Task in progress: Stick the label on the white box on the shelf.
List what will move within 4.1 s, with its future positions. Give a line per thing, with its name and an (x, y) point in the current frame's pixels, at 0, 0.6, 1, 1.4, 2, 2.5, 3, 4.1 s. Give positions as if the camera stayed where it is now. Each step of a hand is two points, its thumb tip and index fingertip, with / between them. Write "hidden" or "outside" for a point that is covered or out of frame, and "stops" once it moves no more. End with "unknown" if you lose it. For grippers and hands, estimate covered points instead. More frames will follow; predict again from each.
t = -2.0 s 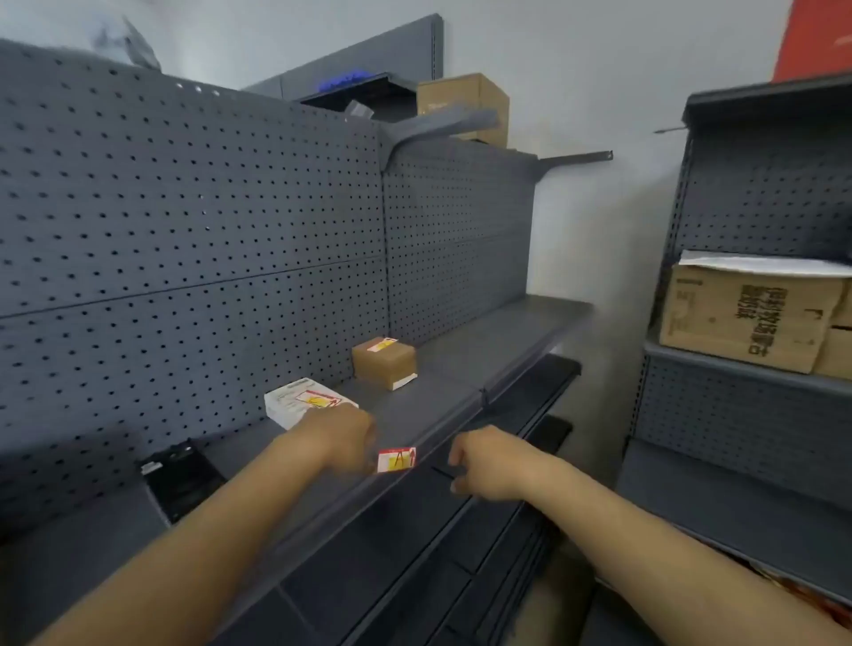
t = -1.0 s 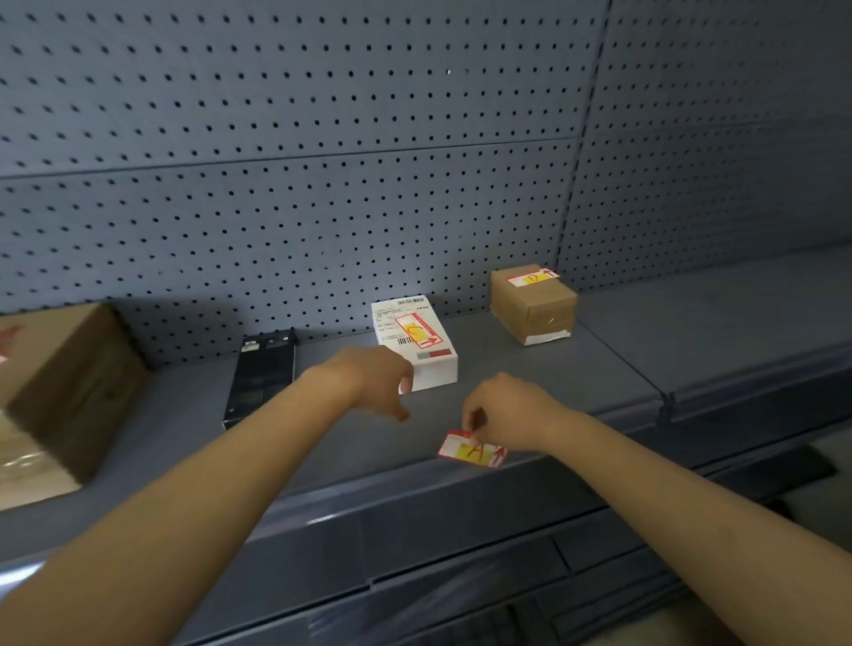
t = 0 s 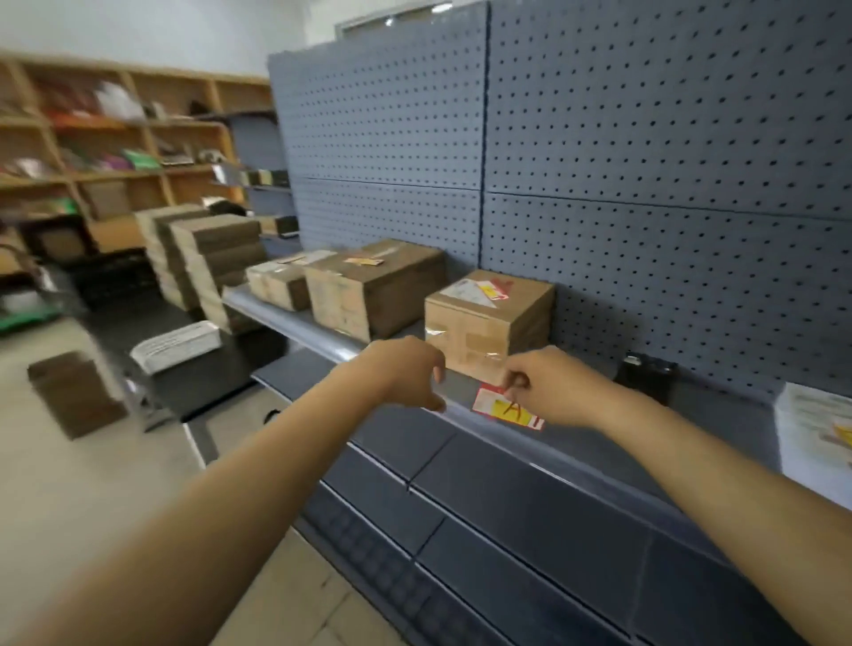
red and yellow label marked A: (509, 408) (188, 357) (180, 319) (229, 296) (266, 298) (267, 293) (259, 301) (261, 306)
left hand: (445, 406)/(441, 381) (123, 369)/(119, 356) (129, 331)/(125, 324) (189, 297)/(194, 291) (242, 302)/(255, 299) (242, 304)/(251, 303) (237, 308)/(248, 308) (236, 262)/(247, 261)
right hand: (508, 391)/(499, 396) (168, 340)/(162, 344) (166, 303)/(161, 308) (222, 282)/(218, 284) (263, 286)/(262, 287) (266, 282)/(265, 282) (255, 290)/(259, 289) (261, 252)/(264, 254)

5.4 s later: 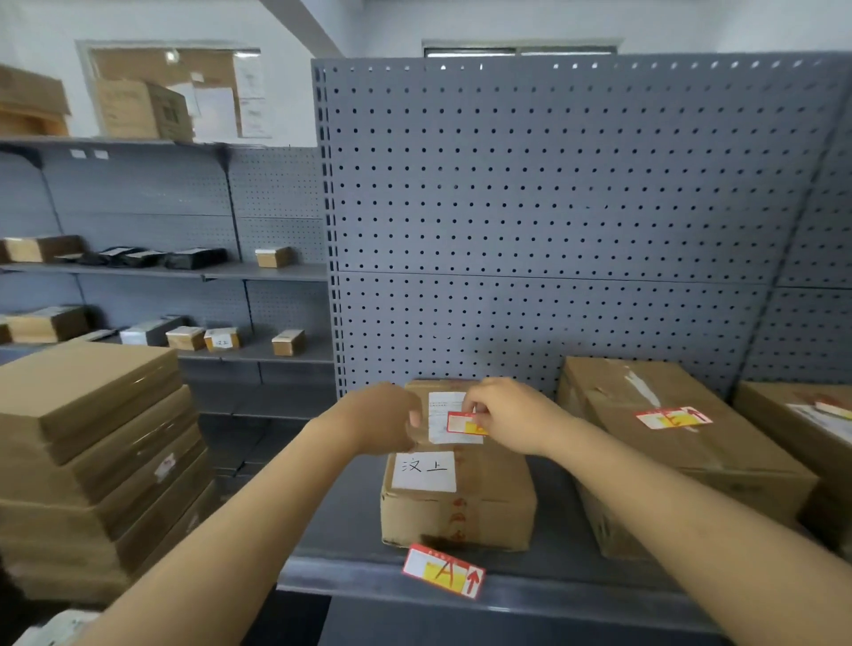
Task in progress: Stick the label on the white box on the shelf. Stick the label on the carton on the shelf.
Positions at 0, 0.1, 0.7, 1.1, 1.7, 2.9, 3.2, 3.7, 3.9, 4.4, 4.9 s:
red and yellow label marked B: (469, 424) (486, 428) (669, 544) (761, 590) (728, 576) (699, 573) (706, 599) (713, 600) stops
left hand: (413, 442)/(421, 424) (436, 442)/(442, 421) (602, 515)/(606, 490) (685, 588)/(686, 571) (688, 626)/(680, 572) (673, 619)/(677, 601) (681, 626)/(668, 604) (803, 594)/(784, 568) outside outside outside
right hand: (474, 413)/(466, 413) (491, 419)/(480, 421) (675, 529)/(658, 520) (781, 573)/(756, 570) (748, 568)/(724, 556) (717, 564)/(698, 557) (709, 578)/(677, 569) outside/(834, 584) outside outside outside

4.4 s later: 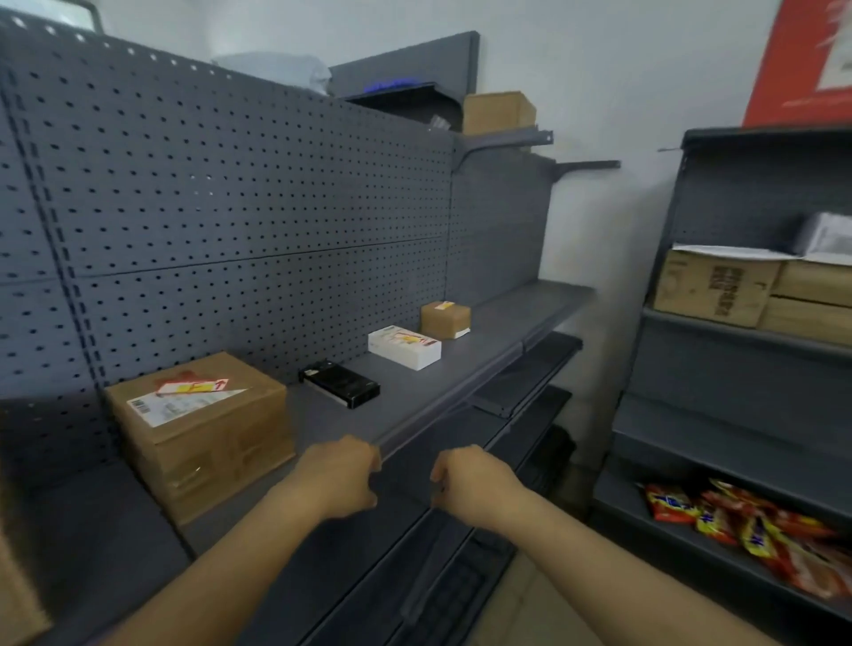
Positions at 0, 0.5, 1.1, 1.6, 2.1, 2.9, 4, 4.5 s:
red and yellow label marked C: (409, 338) (409, 338) (409, 338) (409, 338) (409, 337) (412, 329) (340, 398) (311, 457)
left hand: (378, 495)/(378, 460) (471, 413)/(465, 396) (455, 356)/(452, 343) (409, 344)/(404, 336) (381, 336)/(372, 335) (385, 335)/(376, 330) (315, 409)/(311, 400) (275, 507)/(268, 495)
right hand: (433, 489)/(433, 470) (517, 415)/(512, 411) (495, 357)/(500, 361) (449, 335)/(442, 334) (409, 332)/(413, 332) (413, 323)/(414, 329) (342, 392)/(341, 390) (317, 445)/(313, 449)

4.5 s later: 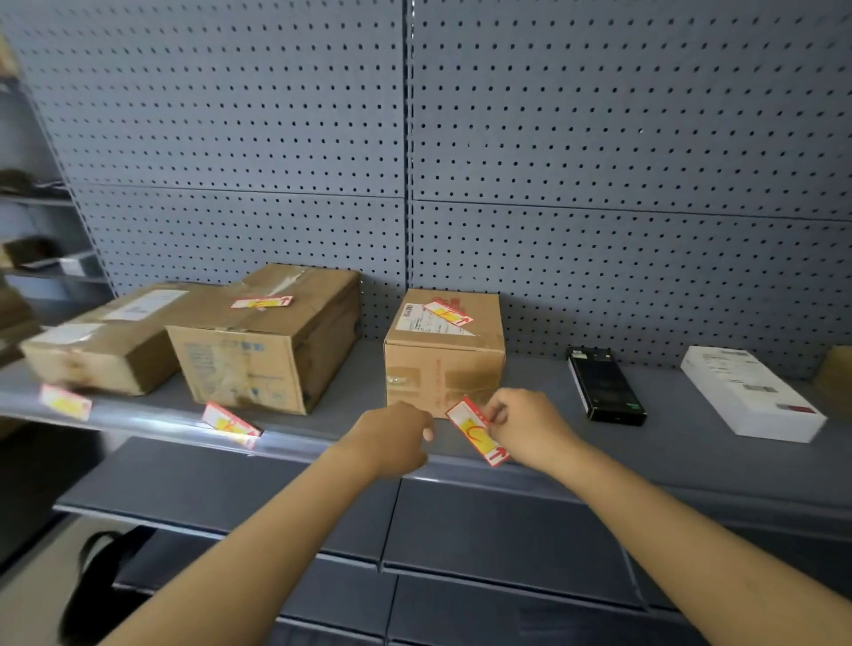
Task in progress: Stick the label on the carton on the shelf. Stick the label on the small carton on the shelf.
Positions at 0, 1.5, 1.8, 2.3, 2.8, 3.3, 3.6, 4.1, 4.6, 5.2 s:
red and yellow label marked C: (477, 432) (437, 459) stops
left hand: (421, 449)/(430, 436) (400, 461)/(417, 450) (392, 440)/(407, 439) (396, 409)/(413, 398) (557, 426)/(562, 417) (815, 509)/(802, 500) outside outside outside (838, 342)/(828, 339)
right hand: (491, 425)/(482, 426) (449, 442)/(439, 437) (455, 441)/(443, 433) (451, 413)/(451, 413) (649, 465)/(637, 460) outside outside outside outside outside

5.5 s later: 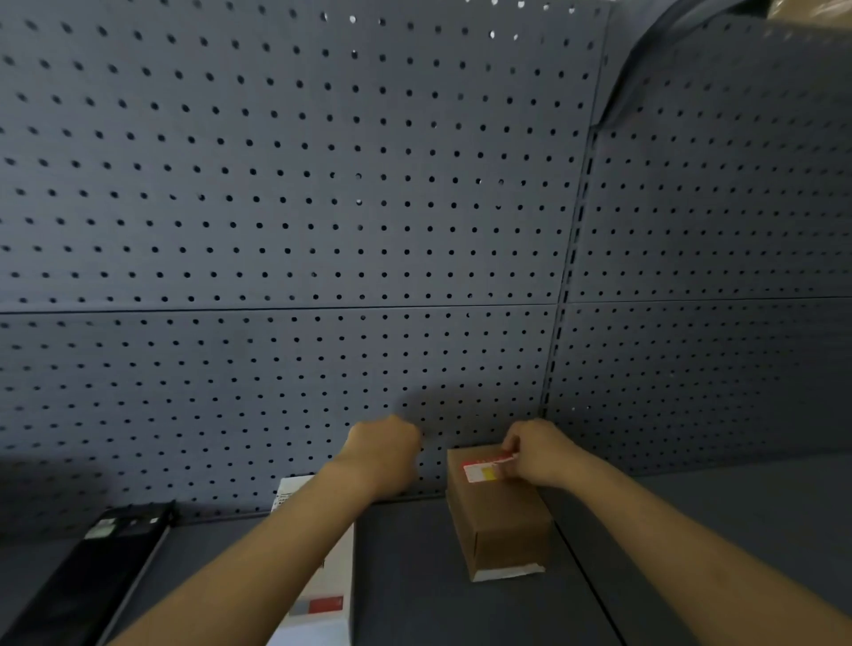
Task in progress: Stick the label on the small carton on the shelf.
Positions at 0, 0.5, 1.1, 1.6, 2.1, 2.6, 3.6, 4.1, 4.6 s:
red and yellow label marked D: (490, 469) (497, 459) (417, 619) outside outside outside outside outside outside
left hand: (401, 455)/(406, 445) (409, 469)/(412, 457) (319, 617)/(334, 580) outside outside outside outside outside outside
right hand: (497, 466)/(507, 453) (514, 457)/(509, 457) (428, 597)/(417, 594) outside outside outside outside outside outside

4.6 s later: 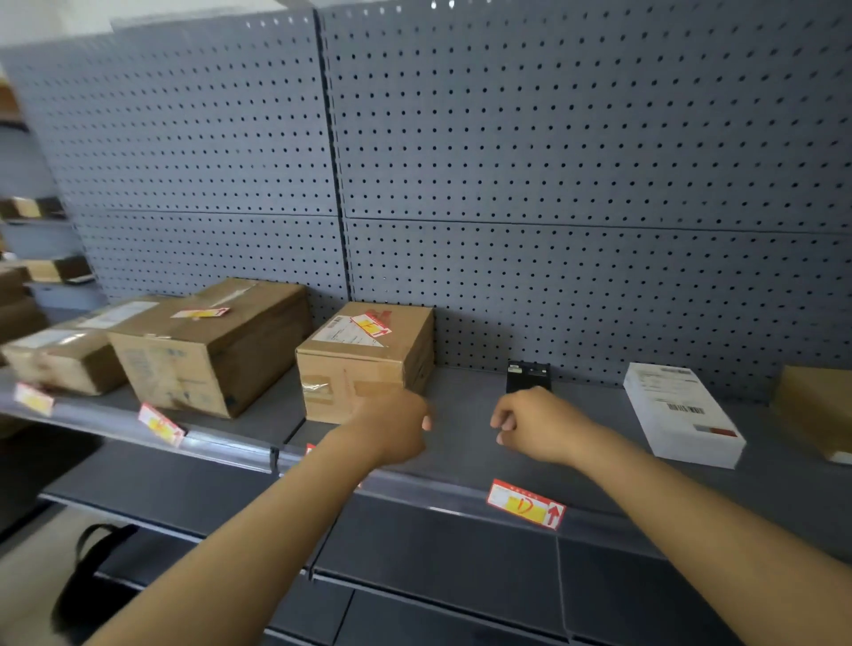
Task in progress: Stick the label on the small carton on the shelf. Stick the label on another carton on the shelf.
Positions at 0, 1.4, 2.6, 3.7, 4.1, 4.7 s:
red and yellow label marked E: (201, 313) (184, 311) (303, 311) (815, 510) (822, 501) (750, 519)
left hand: (420, 432)/(427, 420) (123, 296)/(133, 291) (267, 307)/(283, 299) (732, 476)/(738, 473) (729, 464)/(736, 450) (693, 501)/(699, 511)
right hand: (501, 435)/(495, 430) (189, 309)/(192, 308) (313, 304)/(300, 307) (844, 523)/(821, 497) (826, 494)/(817, 482) (757, 507)/(746, 498)

